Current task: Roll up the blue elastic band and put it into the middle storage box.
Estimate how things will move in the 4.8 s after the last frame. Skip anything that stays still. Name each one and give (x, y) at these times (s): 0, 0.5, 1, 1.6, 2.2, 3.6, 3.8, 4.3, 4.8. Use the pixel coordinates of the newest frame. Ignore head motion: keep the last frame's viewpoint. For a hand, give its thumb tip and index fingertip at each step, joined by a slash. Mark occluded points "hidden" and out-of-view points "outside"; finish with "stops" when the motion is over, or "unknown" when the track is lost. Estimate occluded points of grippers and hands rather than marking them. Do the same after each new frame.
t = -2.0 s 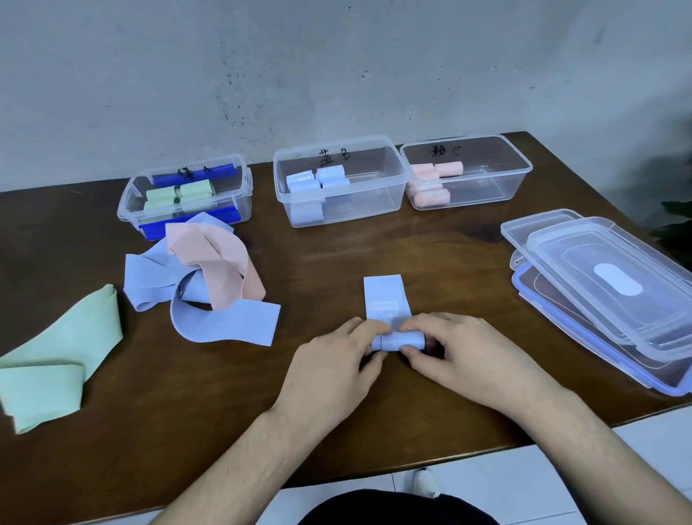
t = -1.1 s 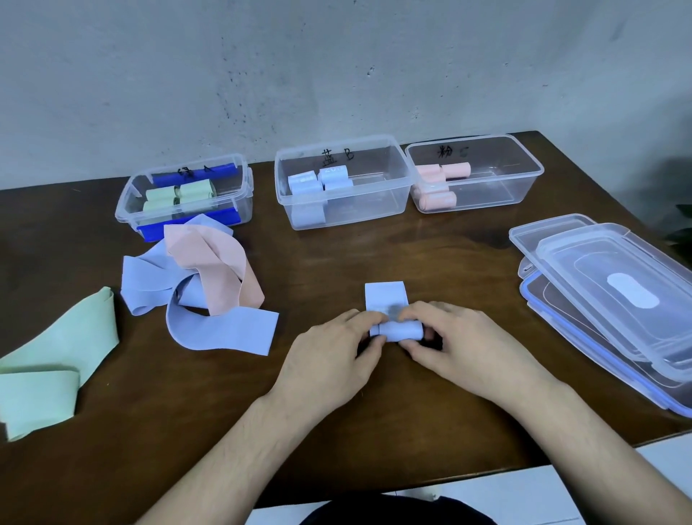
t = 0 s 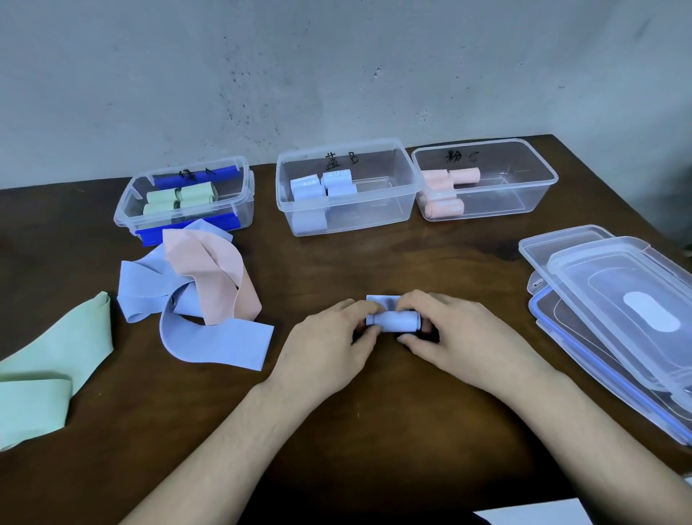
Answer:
blue elastic band: (395, 319) (395, 309) (396, 291) (380, 281) (394, 258) (334, 151) (344, 162) (344, 199) (342, 200)
left hand: (379, 320)/(383, 298) (376, 310)/(386, 281) (378, 301)/(372, 270) (390, 274)/(401, 278) (404, 250)/(419, 250) (329, 159)/(332, 143) (326, 137)/(327, 140) (322, 178)/(340, 179) (322, 184)/(341, 177)
right hand: (401, 335)/(394, 309) (399, 316)/(391, 292) (401, 304)/(404, 287) (385, 319)/(392, 248) (380, 292)/(375, 228) (347, 164)/(343, 153) (356, 168)/(352, 159) (356, 200)/(350, 194) (353, 202)/(349, 193)

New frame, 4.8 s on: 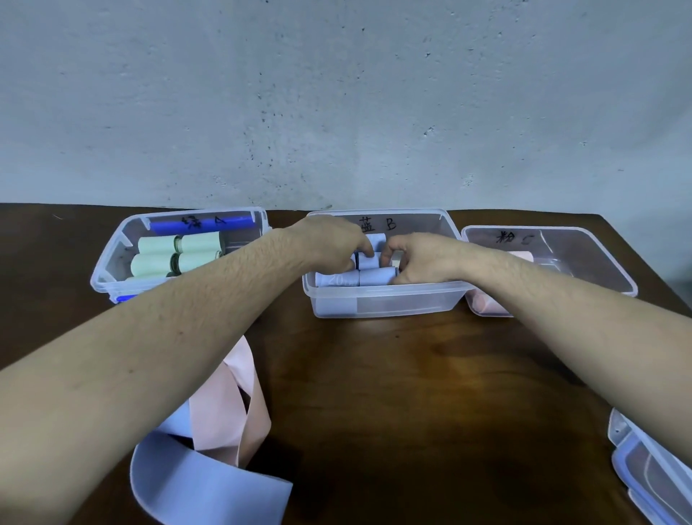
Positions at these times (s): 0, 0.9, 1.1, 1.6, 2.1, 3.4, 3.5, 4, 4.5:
blue elastic band: (201, 491) (201, 491) (201, 491) (201, 491) (237, 487) (458, 509) (451, 483) (427, 428) (438, 478)
left hand: (353, 254)/(376, 246) (353, 257)/(374, 242) (356, 248)/(374, 238) (325, 382)/(306, 379) (267, 509)/(271, 512) (430, 436)/(423, 429) (416, 406)/(411, 396) (394, 352)/(394, 321) (405, 394)/(405, 356)
right hand: (389, 281)/(384, 268) (387, 278)/(387, 256) (388, 246)/(389, 240) (352, 334)/(349, 343) (347, 443)/(335, 437) (447, 419)/(418, 400) (456, 426)/(417, 407) (449, 477)/(440, 478) outside/(463, 512)

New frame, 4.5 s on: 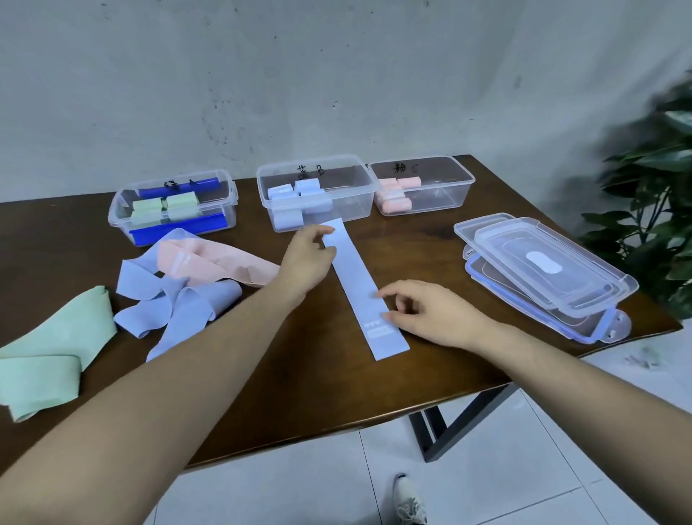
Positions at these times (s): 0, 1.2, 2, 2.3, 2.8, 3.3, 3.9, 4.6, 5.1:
left hand: (334, 245)/(332, 227) (380, 368)/(378, 367) (374, 364)/(377, 356) (375, 358)/(377, 349) (372, 350)/(373, 337) (366, 341)/(370, 330) (361, 335)/(365, 327) (362, 334)/(363, 320) (371, 344)/(373, 338)
right hand: (384, 313)/(374, 292) (396, 363)/(390, 361) (394, 359)/(383, 352) (393, 351)/(388, 356) (389, 352)/(381, 344) (391, 344)/(378, 335) (386, 336)/(374, 326) (383, 327)/(371, 317) (389, 339)/(377, 333)

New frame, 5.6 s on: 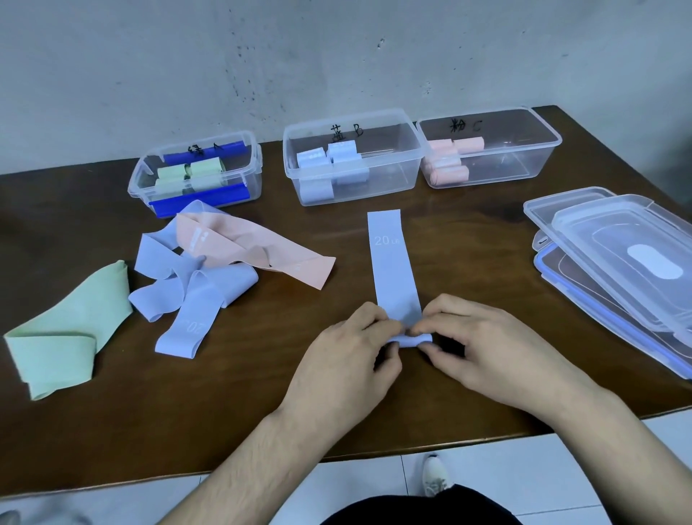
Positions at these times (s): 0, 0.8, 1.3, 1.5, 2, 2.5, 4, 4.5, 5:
blue elastic band: (394, 280) (394, 273) (393, 268) (394, 267) (393, 264) (400, 289) (399, 292) (398, 288) (397, 282)
left hand: (400, 346)/(407, 333) (399, 338)/(399, 319) (391, 318)/(396, 306) (388, 316)/(396, 305) (386, 317)/(393, 299) (398, 342)/(406, 326) (399, 339)/(404, 320) (394, 321)/(400, 301) (393, 311)/(397, 291)
right hand: (424, 348)/(408, 339) (418, 330)/(401, 319) (415, 331)/(402, 318) (414, 321)/(400, 312) (410, 319)/(394, 298) (421, 337)/(408, 328) (421, 332)/(405, 317) (421, 324)/(406, 309) (417, 322)/(401, 300)

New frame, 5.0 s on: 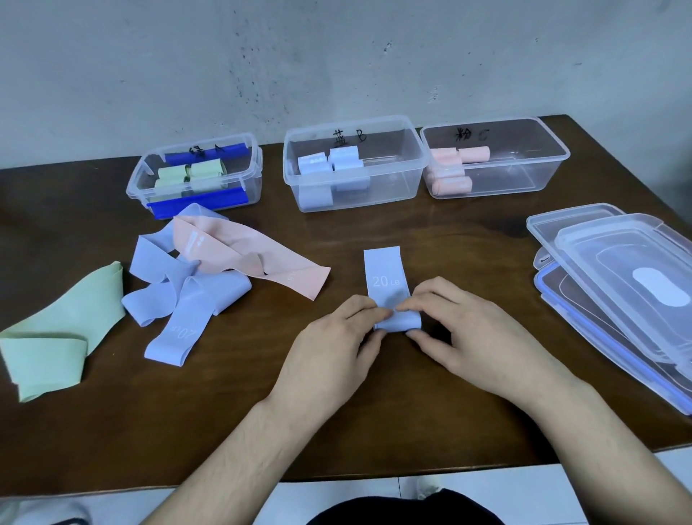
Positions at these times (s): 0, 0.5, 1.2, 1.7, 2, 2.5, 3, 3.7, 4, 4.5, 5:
blue elastic band: (390, 298) (390, 294) (399, 332) (396, 329) (395, 327) (395, 318) (393, 312) (392, 301) (391, 306) (397, 327) (396, 317)
left hand: (385, 328)/(391, 307) (381, 324)/(389, 303) (395, 356)/(401, 338) (393, 366)/(393, 344) (390, 349)/(391, 329) (388, 339)/(392, 320) (383, 339)/(391, 315) (382, 329)/(384, 302) (379, 320)/(383, 298) (389, 341)/(394, 310) (380, 323)/(389, 293)
right hand: (410, 339)/(394, 316) (404, 323)/(392, 302) (413, 366)/(393, 333) (411, 349)/(394, 331) (410, 355)/(395, 329) (409, 339)/(391, 311) (406, 321)/(388, 303) (403, 308)/(386, 292) (402, 318)/(389, 297) (409, 332)/(395, 311) (403, 330)/(390, 301)

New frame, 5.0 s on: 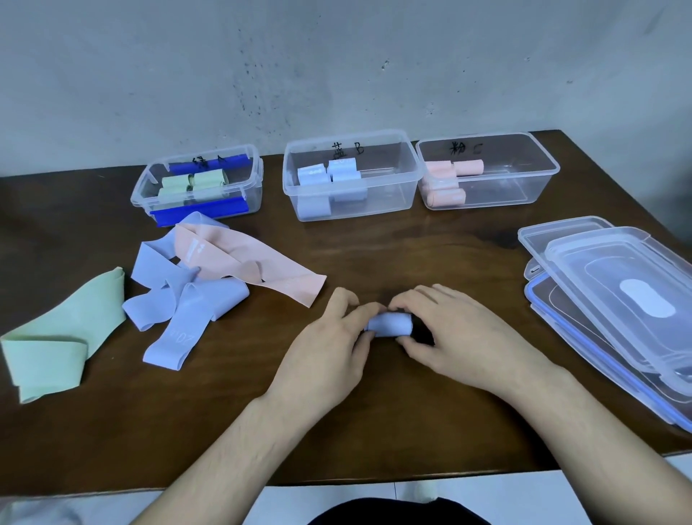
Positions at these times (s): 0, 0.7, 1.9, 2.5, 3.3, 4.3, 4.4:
blue elastic band: (389, 325) (388, 273) (346, 163) (362, 152) (348, 200) (340, 189) (340, 189)
left hand: (374, 330)/(383, 301) (381, 281)/(384, 271) (337, 165)/(340, 160) (329, 144)/(337, 144) (342, 188)/(349, 178) (307, 162)/(317, 162) (293, 172)/(304, 171)
right hand: (396, 337)/(384, 308) (382, 299)/(371, 257) (362, 166)/(349, 154) (375, 151)/(366, 148) (358, 193)/(356, 192) (350, 139)/(340, 156) (343, 144)/(335, 165)

